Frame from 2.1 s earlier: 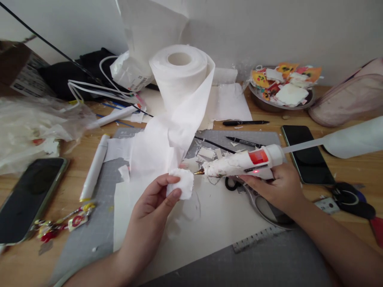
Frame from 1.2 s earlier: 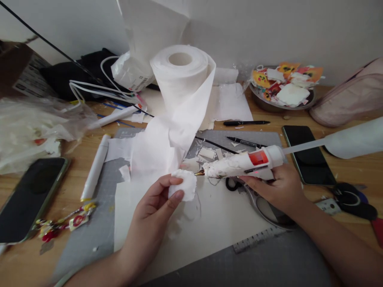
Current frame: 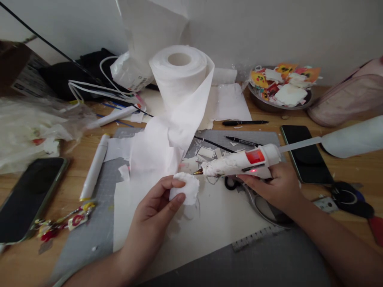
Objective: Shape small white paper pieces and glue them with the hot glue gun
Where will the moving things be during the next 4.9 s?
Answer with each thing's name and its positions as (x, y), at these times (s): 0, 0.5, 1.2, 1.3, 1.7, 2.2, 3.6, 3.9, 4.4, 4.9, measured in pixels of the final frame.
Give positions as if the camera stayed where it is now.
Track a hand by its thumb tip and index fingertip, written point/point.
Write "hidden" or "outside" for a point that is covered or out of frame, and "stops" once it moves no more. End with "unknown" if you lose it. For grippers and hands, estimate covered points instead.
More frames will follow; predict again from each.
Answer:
left hand: (186, 193)/(183, 186) (183, 189)/(179, 181) (182, 189)/(179, 182) (182, 190)/(180, 182) (184, 192)/(181, 183) (184, 193)/(183, 186) (181, 190)/(181, 180) (178, 189)/(177, 178) (182, 190)/(176, 183) (189, 195)/(180, 191)

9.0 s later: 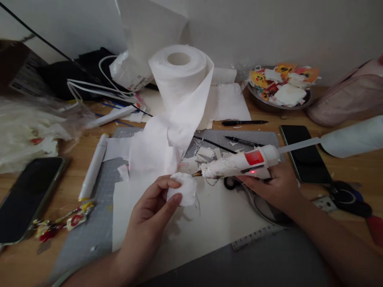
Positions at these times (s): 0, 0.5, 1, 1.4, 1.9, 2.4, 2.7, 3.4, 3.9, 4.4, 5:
small white paper piece: (183, 189) (184, 189) (184, 189) (183, 189) (182, 190) (185, 188) (185, 188) (181, 187) (181, 185) (180, 181) (179, 179)
left hand: (183, 193)/(178, 186) (184, 193)/(179, 185) (184, 193)/(181, 186) (180, 193)/(179, 186) (179, 194)/(179, 187) (184, 192)/(184, 184) (183, 192)/(183, 184) (178, 193)/(177, 183) (178, 193)/(176, 179) (178, 190)/(176, 175) (176, 189)/(172, 173)

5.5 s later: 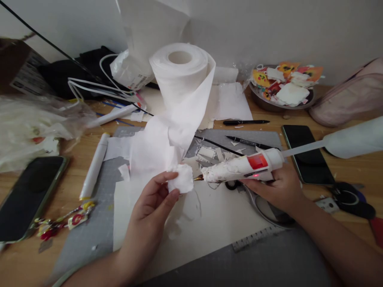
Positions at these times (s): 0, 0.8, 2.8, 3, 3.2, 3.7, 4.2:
small white paper piece: (181, 179) (180, 180) (178, 181) (176, 182) (176, 184) (208, 200) (206, 198)
white hot glue gun: (245, 166) (242, 168) (244, 170) (239, 173) (252, 154) (266, 125) (263, 124)
left hand: (179, 189)/(177, 176) (178, 193)/(179, 181) (179, 193)/(175, 177) (178, 194)/(174, 178) (175, 197)/(173, 180) (193, 215)/(209, 204) (194, 213)/(206, 194)
right hand: (241, 178)/(245, 174) (240, 178)/(246, 174) (241, 180)/(245, 175) (240, 181)/(244, 176) (244, 167)/(252, 169) (262, 143)/(257, 145) (260, 149)/(266, 133)

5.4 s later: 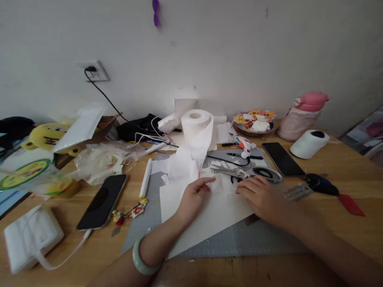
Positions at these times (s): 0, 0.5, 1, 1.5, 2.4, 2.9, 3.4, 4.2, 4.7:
large silver scissors: (238, 175) (238, 175) (238, 175) (238, 175) (245, 178) (249, 180) (248, 177) (260, 176) (241, 183)
loose white tissue sheet: (181, 174) (185, 171) (233, 200) (236, 213) (229, 228) (210, 187) (195, 173) (193, 171) (194, 164)
left hand: (205, 189)/(215, 182) (184, 174)/(180, 173) (219, 206)/(227, 202) (228, 202)/(219, 195) (211, 194)/(224, 214) (205, 189)/(207, 182) (194, 174)/(187, 163) (193, 171)/(191, 160) (189, 164)/(188, 161)
right hand: (244, 193)/(236, 195) (259, 183)/(255, 185) (242, 206)/(222, 192) (234, 204)/(228, 194) (238, 183)/(235, 191) (261, 190)/(264, 188) (256, 185)/(261, 175) (261, 180)/(264, 181) (257, 202)/(233, 199)

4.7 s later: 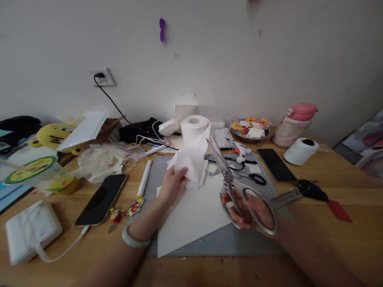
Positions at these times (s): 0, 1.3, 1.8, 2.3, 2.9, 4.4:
large silver scissors: (232, 185) (224, 189) (220, 195) stops
loose white tissue sheet: (190, 166) (178, 162) (177, 159) (179, 160) (183, 161) (185, 165)
left hand: (186, 166)/(185, 163) (173, 159)/(176, 157) (176, 161)/(177, 159) (181, 163)/(183, 161) (187, 166)/(185, 163) (192, 176)/(183, 152)
right hand: (245, 202)/(225, 199) (239, 207)/(220, 203) (234, 212)/(219, 209) (235, 211)/(219, 209) (235, 214)/(218, 211) (231, 213)/(215, 211)

